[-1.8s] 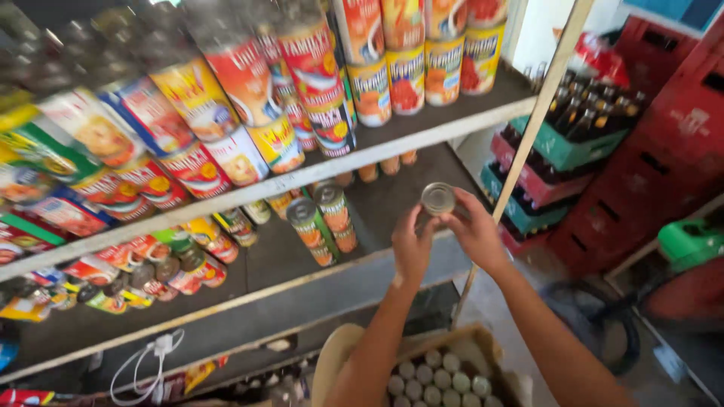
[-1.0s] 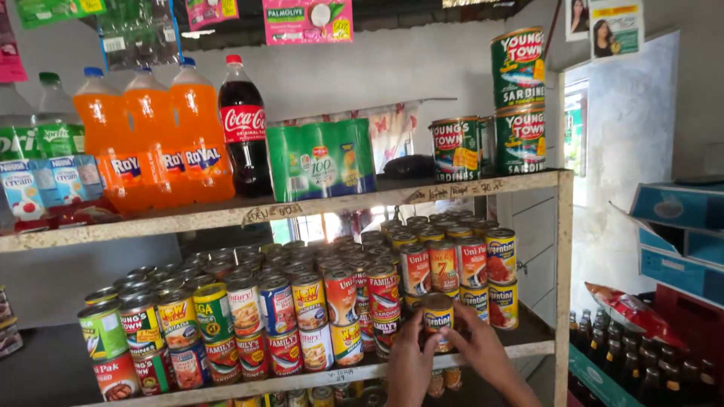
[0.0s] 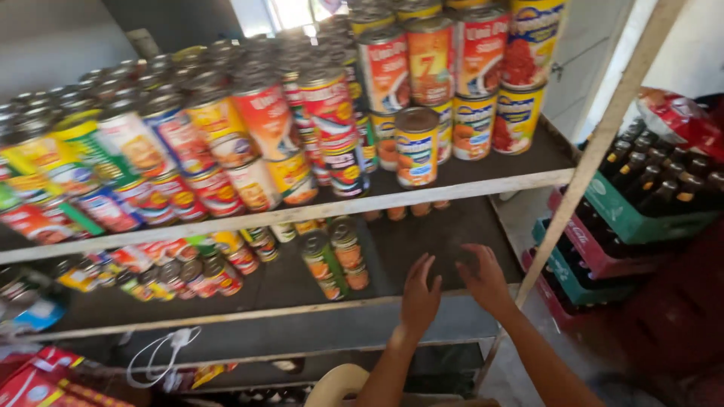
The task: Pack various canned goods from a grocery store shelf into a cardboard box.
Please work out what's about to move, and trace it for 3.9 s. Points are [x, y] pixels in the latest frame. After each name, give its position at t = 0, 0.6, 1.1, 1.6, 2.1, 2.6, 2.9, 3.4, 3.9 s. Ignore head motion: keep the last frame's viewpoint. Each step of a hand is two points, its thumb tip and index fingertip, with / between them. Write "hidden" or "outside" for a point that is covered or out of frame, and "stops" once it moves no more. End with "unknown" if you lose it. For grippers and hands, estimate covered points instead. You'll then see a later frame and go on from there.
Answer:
green Fresca tuna can: hidden hidden [410, 189] [386, 220] [374, 229] [374, 229] [374, 229] hidden hidden
green Fresca tuna can: [421, 209] [410, 218] [412, 223] [392, 257] [393, 251] stops
green Fresca tuna can: hidden hidden [439, 176] [414, 204] [415, 213] [402, 227] [448, 231] [497, 364] [474, 385]
green Fresca tuna can: [441, 205] [428, 216] [432, 235] [414, 283] [408, 268] [392, 252] stops
left hand: [439, 277]/[432, 257] [429, 221]/[407, 205] [427, 217]/[410, 201] [405, 251]/[382, 245] [399, 295]/[391, 278] [398, 250]/[386, 229] [436, 252]/[423, 226] [491, 375]/[488, 350] [470, 393]/[471, 376]
right hand: [460, 264]/[465, 247] [431, 203]/[433, 194] [432, 211]/[434, 188] [411, 246]/[417, 225] [409, 251]/[415, 231] [413, 239]/[412, 216] [452, 258]/[460, 222] [497, 377]/[503, 356] [477, 400]/[480, 379]

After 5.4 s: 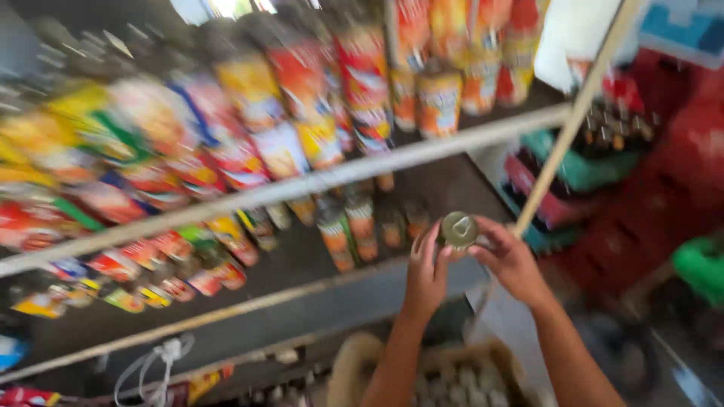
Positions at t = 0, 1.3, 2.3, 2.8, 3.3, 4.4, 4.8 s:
green Fresca tuna can: [333, 230] hidden [336, 239] [413, 252] [513, 346] [489, 356] [475, 342]
green Fresca tuna can: [458, 231] [463, 338] hidden hidden hidden hidden hidden
left hand: [442, 248]/[433, 224] [461, 357]/[460, 338] [330, 251]/[315, 232] [411, 273]/[389, 242] [503, 363]/[496, 332] [491, 369]/[479, 341] [483, 363]/[474, 342]
right hand: [471, 253]/[471, 221] [471, 354]/[464, 334] [360, 261]/[358, 232] [427, 267]/[430, 234] [522, 368]/[524, 337] [495, 366]/[501, 343] [496, 366]/[504, 348]

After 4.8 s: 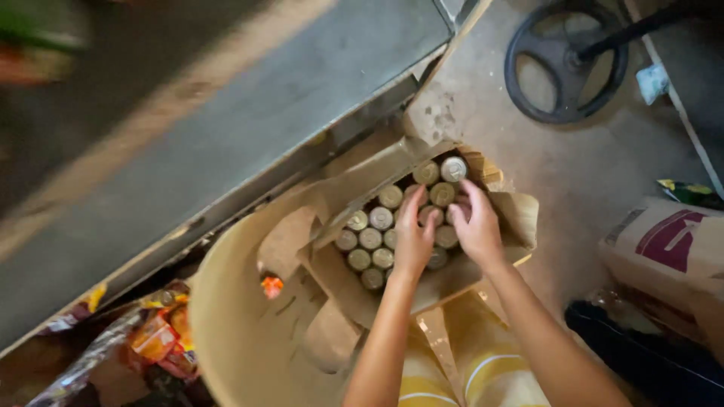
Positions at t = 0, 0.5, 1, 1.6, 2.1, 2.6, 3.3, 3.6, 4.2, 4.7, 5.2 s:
green Fresca tuna can: outside outside outside outside outside outside outside outside [169, 94] [445, 155] [408, 209]
green Fresca tuna can: outside outside outside [465, 183] [400, 234] [392, 237] hidden hidden hidden hidden hidden
left hand: [435, 211]/[422, 186] [273, 247]/[235, 192] outside [467, 307]/[435, 216] [397, 249]/[382, 222] [378, 243]/[369, 213] [217, 274]/[198, 235] outside unknown
right hand: [453, 207]/[465, 179] [323, 212]/[318, 138] [58, 15]/outside [478, 247]/[497, 165] [414, 243]/[403, 212] [405, 236]/[383, 206] [290, 258]/[265, 205] [30, 296]/outside unknown

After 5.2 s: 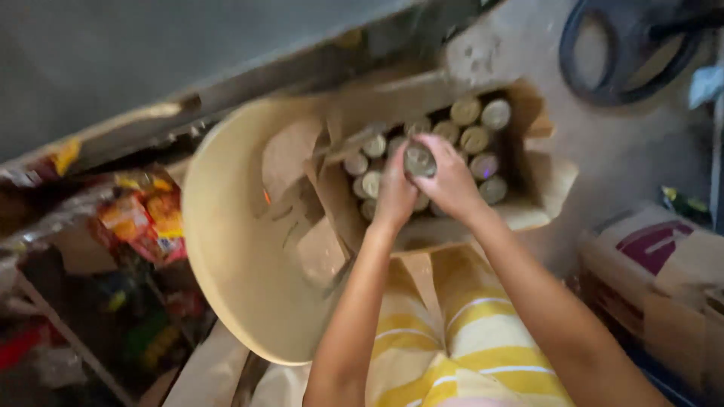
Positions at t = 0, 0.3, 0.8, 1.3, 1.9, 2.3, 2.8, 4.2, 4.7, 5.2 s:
green Fresca tuna can: [420, 159] [412, 155] hidden hidden [399, 186] stops
green Fresca tuna can: hidden hidden hidden hidden hidden outside [433, 234] hidden hidden hidden
left hand: [417, 169]/[411, 137] [411, 169]/[403, 138] [370, 146]/[355, 58] unknown
right hand: [412, 174]/[417, 137] [406, 169]/[412, 133] [373, 141]/[380, 60] unknown

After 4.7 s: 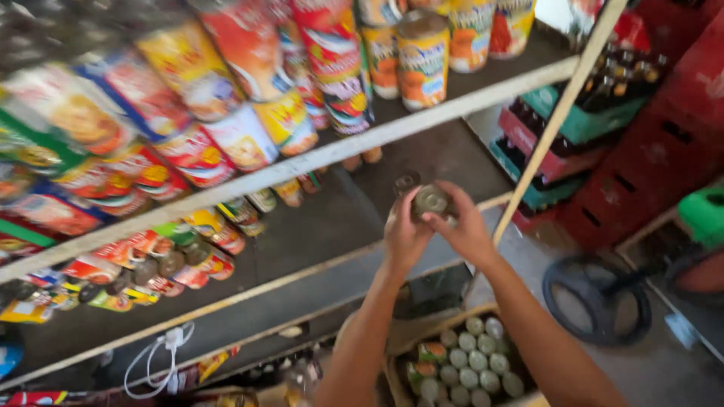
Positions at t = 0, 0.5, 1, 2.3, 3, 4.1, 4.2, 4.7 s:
green Fresca tuna can: [431, 203] [489, 275] [437, 338] hidden hidden hidden hidden hidden
green Fresca tuna can: [407, 187] [407, 187] hidden [389, 215] [478, 287] [439, 405] hidden hidden
left hand: [436, 217]/[417, 188] [493, 303]/[487, 272] [440, 362]/[438, 336] [388, 210]/[366, 196] [479, 300]/[457, 274] [435, 394]/[422, 368] [436, 386]/[426, 360] [406, 285]/[394, 264]
right hand: [428, 218]/[437, 186] [487, 299]/[491, 269] [442, 359]/[441, 333] [402, 213]/[404, 187] [474, 299]/[467, 274] [438, 399]/[432, 375] [437, 394]/[428, 367] [407, 290]/[400, 265]

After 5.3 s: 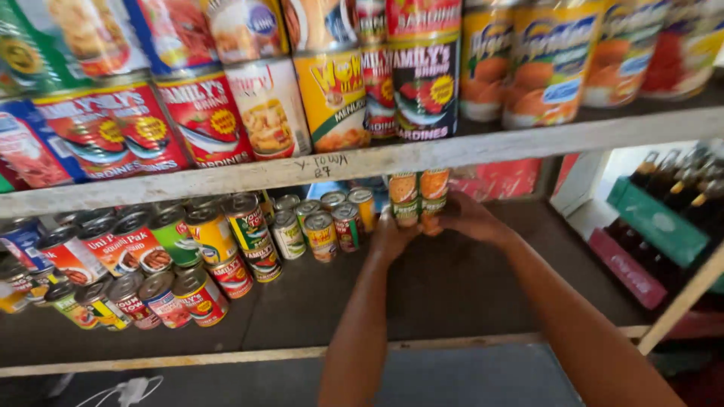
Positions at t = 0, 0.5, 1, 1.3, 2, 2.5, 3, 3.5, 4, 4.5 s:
green Fresca tuna can: [403, 188] [409, 193] [407, 248] [411, 258] [416, 253] [509, 388] outside hidden hidden hidden
green Fresca tuna can: [405, 214] [414, 227] [416, 297] [415, 300] [412, 261] stops
green Fresca tuna can: [433, 184] [443, 190] [444, 244] [448, 255] [440, 219] [440, 219] [440, 219] [440, 219] [440, 219] [507, 225]
green Fresca tuna can: [432, 215] [446, 230] [453, 293] [449, 301] [441, 263] [441, 263] [441, 263] [441, 263] [441, 263] hidden
left hand: [418, 212]/[399, 194] [428, 242]/[403, 215] [429, 303]/[405, 277] [427, 308]/[405, 287] [424, 276]/[412, 238] outside/[494, 368] outside outside [449, 264]/[434, 233] [506, 244]/[484, 209]
right hand: [436, 220]/[435, 193] [435, 244]/[440, 236] [438, 307]/[441, 274] [438, 322]/[441, 292] [436, 325]/[438, 273] outside/[518, 382] outside outside/[487, 406] [481, 298]/[500, 256] [525, 261]/[535, 223]

